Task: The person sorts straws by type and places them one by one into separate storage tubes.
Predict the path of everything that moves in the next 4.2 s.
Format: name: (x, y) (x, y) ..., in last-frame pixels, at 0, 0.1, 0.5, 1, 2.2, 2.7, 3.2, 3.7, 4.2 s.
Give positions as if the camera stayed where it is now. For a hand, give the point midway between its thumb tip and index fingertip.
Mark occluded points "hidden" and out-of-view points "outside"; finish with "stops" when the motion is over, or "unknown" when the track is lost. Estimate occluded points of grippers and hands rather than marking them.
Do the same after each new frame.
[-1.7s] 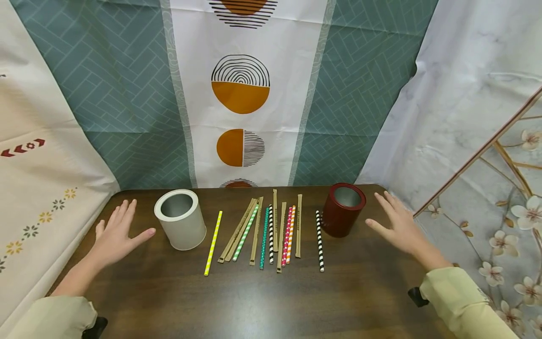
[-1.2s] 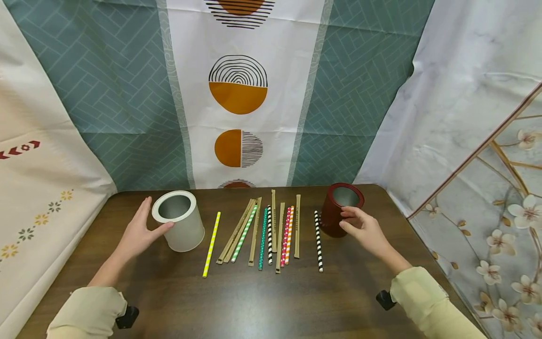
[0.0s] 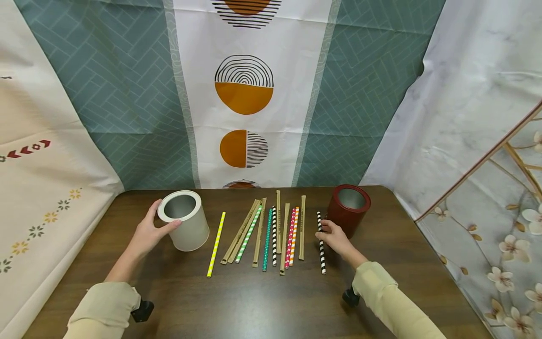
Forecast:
black and white striped straw: (321, 242) (319, 242) (308, 242) (307, 240) (303, 231) (286, 208) (260, 186) (237, 172) (214, 176)
right hand: (316, 228) (315, 227) (306, 222) (302, 220) (297, 209) (284, 188) (266, 169) (248, 156) (223, 164)

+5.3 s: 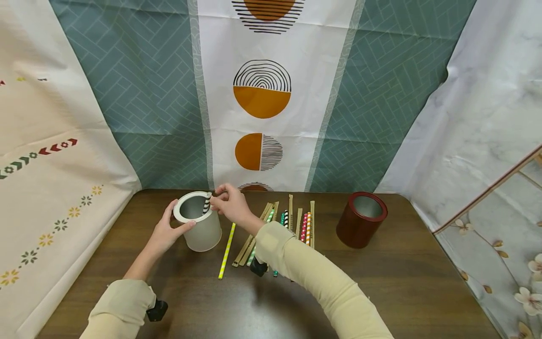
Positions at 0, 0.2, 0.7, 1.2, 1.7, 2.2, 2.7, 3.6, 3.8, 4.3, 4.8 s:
orange and white striped straw: (308, 229) (308, 229) (308, 229) (308, 229) (308, 244) (310, 245) (304, 245) (308, 247) (312, 246) (307, 238) (291, 227)
right hand: (210, 197) (219, 201) (253, 207) (281, 211) (301, 216) (306, 220) (305, 225) (303, 226) (303, 225) (300, 217) (293, 208)

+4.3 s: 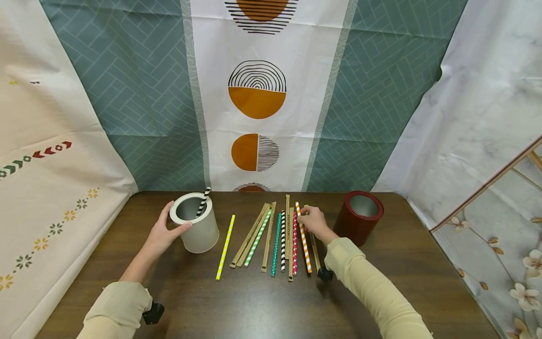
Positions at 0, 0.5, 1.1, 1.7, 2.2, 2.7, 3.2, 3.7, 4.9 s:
orange and white striped straw: (303, 237) (287, 227) (267, 203) (243, 178) (221, 182) (211, 194) (200, 210) stops
right hand: (297, 217) (289, 208) (272, 187) (253, 161) (231, 169) (217, 184) (216, 200) (233, 213) (291, 217)

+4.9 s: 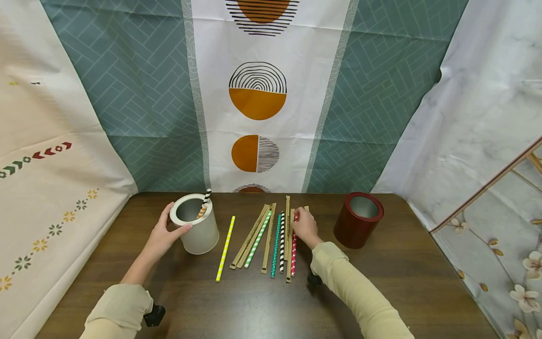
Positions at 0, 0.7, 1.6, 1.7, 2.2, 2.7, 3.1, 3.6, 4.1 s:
red straw with white hearts: (295, 245) (295, 246) (299, 248) (298, 247) (285, 238) (266, 209) (253, 196) (231, 187) (220, 187)
right hand: (291, 219) (293, 226) (292, 230) (291, 228) (283, 216) (273, 191) (261, 176) (242, 171) (227, 173)

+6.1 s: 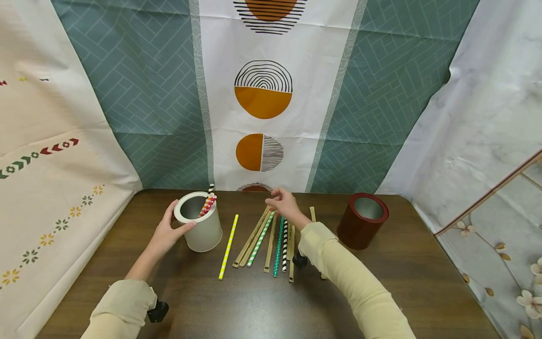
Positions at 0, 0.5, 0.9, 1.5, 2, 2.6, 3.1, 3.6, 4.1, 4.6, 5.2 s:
black and white striped straw: (285, 244) (285, 244) (285, 244) (285, 241) (287, 241) (289, 241) (284, 233) (270, 221) (249, 199) (233, 183) (223, 188)
right hand: (265, 198) (277, 206) (281, 213) (280, 220) (280, 222) (281, 221) (278, 211) (271, 201) (257, 180) (243, 168) (230, 178)

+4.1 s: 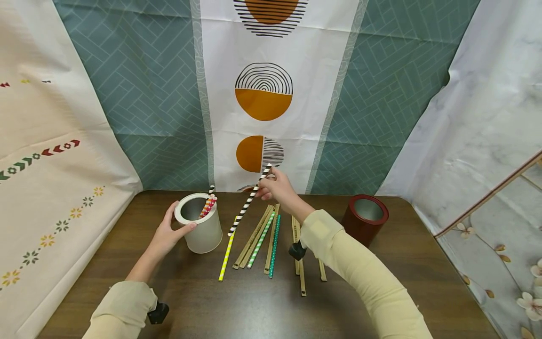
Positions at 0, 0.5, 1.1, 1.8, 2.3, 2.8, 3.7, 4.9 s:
black and white striped straw: (250, 200) (233, 184) (224, 189) (209, 207) stops
right hand: (258, 181) (244, 169) (230, 179) (224, 199) (249, 199) (266, 204) (274, 223) (277, 227)

